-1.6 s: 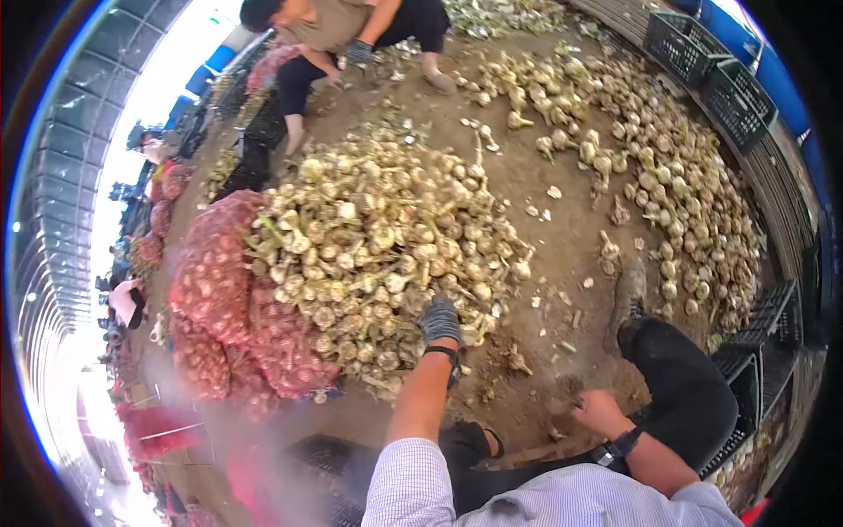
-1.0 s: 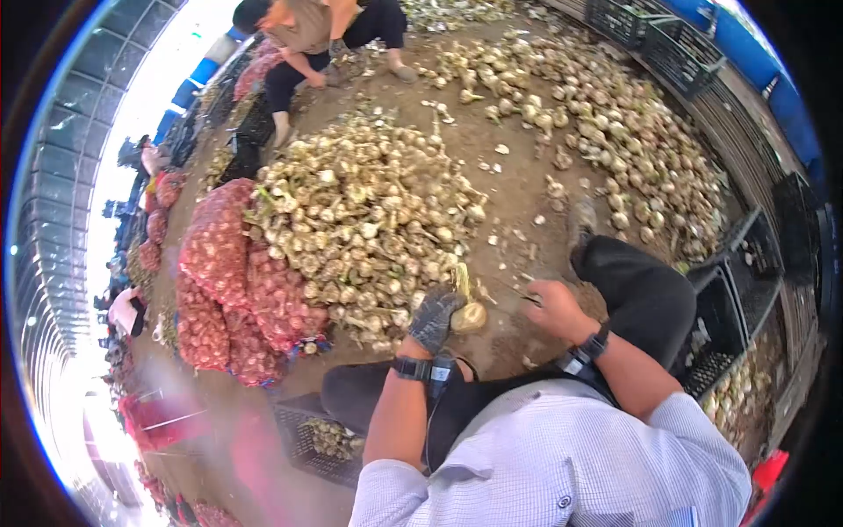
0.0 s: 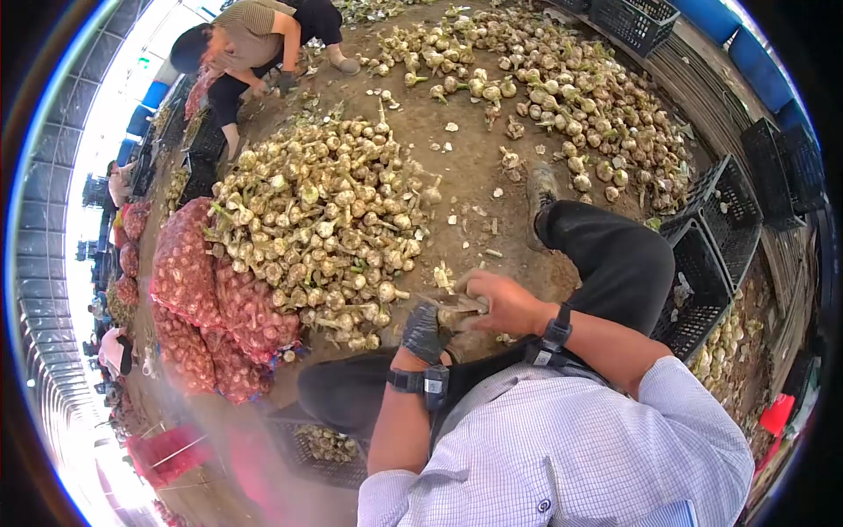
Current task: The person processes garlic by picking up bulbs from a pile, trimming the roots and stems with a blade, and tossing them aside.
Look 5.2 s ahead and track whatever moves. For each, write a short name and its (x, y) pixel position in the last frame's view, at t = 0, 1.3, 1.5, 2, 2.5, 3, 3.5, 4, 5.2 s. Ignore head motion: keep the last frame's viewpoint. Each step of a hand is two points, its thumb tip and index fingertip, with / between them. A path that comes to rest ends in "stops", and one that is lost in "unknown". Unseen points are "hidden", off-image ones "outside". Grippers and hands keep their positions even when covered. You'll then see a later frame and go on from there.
cleaver knife: (466, 304) (456, 308) (460, 301) (468, 287) (474, 276) (467, 268) (452, 276) (491, 280) (456, 308)
garlic bulb: (448, 318) (437, 296) (449, 328) (491, 119) hidden hidden hidden hidden hidden
garlic bulb: hidden hidden hidden hidden hidden hidden (422, 301) (425, 329) (444, 297)
left hand: (457, 313)/(454, 298) (454, 313)/(452, 300) (456, 323)/(451, 301) (452, 216)/(432, 194) (366, 248)/(349, 249) (345, 230)/(346, 231) (430, 304)/(428, 283) (427, 333)/(423, 308) (462, 319)/(458, 302)
right hand: (467, 322)/(467, 292) (482, 313)/(483, 294) (500, 289)/(505, 281) (495, 282)/(507, 278) (491, 289)/(501, 285) (484, 283)/(495, 280) (474, 288)/(479, 277) (496, 294)/(498, 283) (480, 320)/(478, 300)

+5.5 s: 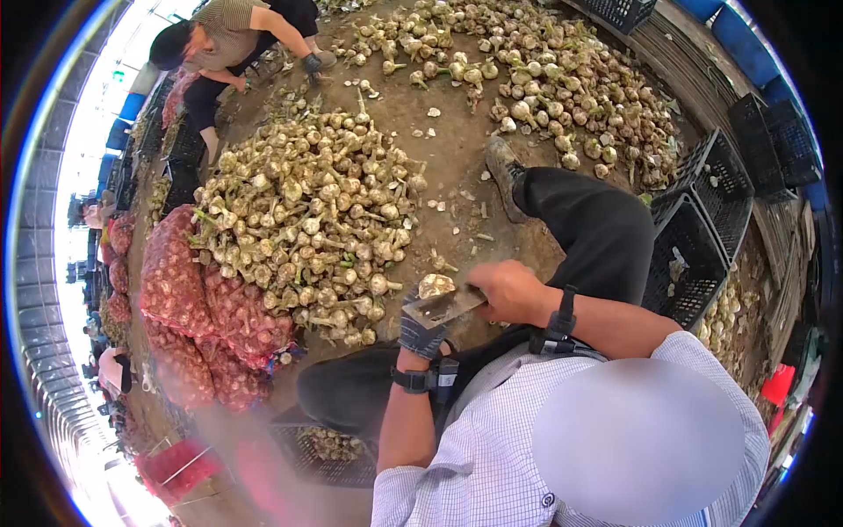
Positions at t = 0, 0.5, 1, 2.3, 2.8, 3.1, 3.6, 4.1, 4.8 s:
cleaver knife: (445, 306) (482, 251) (492, 249) (450, 276) (465, 276) (472, 228) (457, 293) (452, 293) (494, 248)
garlic bulb: hidden hidden hidden (437, 300) (449, 293) (465, 273) (445, 281) (438, 283) hidden
left hand: (455, 310)/(450, 294) (438, 302)/(438, 293) (425, 257)/(412, 243) (443, 292)/(448, 279) (448, 286)/(454, 280) (471, 293)/(463, 272) (461, 301)/(456, 285) (455, 300)/(450, 285) (397, 248)/(384, 234)
right hand: (479, 308)/(478, 288) (498, 267)/(510, 261) (498, 259)/(508, 259) (473, 285)/(471, 272) (473, 289)/(475, 271) (466, 273)/(471, 264) (484, 300)/(486, 285) (484, 295)/(483, 279) (498, 258)/(506, 253)

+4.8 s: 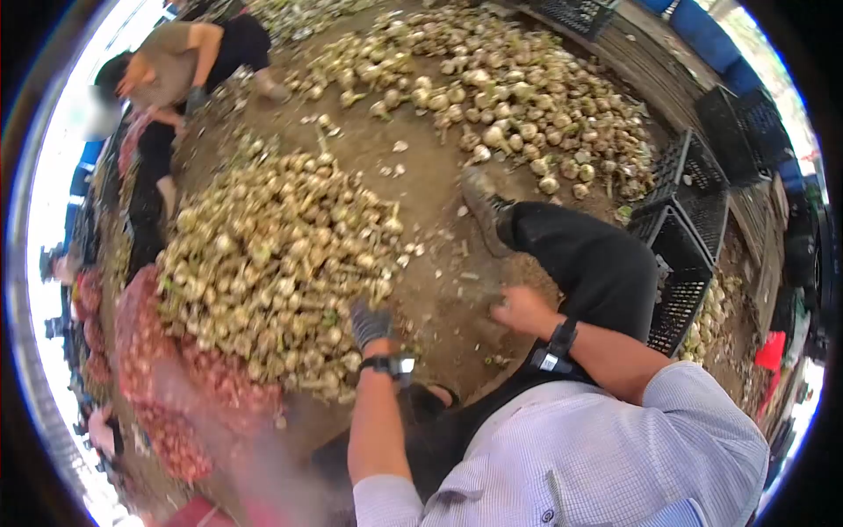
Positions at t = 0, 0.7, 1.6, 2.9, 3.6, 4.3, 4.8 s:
cleaver knife: (490, 299) (475, 316) (472, 333) (463, 376) (469, 319) (475, 312) (452, 318)
garlic bulb: hidden hidden (432, 404) (449, 352) (445, 390) hidden hidden
left hand: (383, 306)/(367, 291) (346, 309)/(339, 300) (437, 394)/(436, 371) (468, 373)/(462, 354) (453, 383)/(449, 368) (395, 329)/(375, 329) (377, 322)/(360, 311)
right hand: (496, 311)/(502, 301) (477, 326)/(483, 316) (493, 341)/(493, 327) (496, 374)/(495, 356) (490, 336)/(493, 323) (487, 323)/(494, 313) (478, 331)/(489, 325)

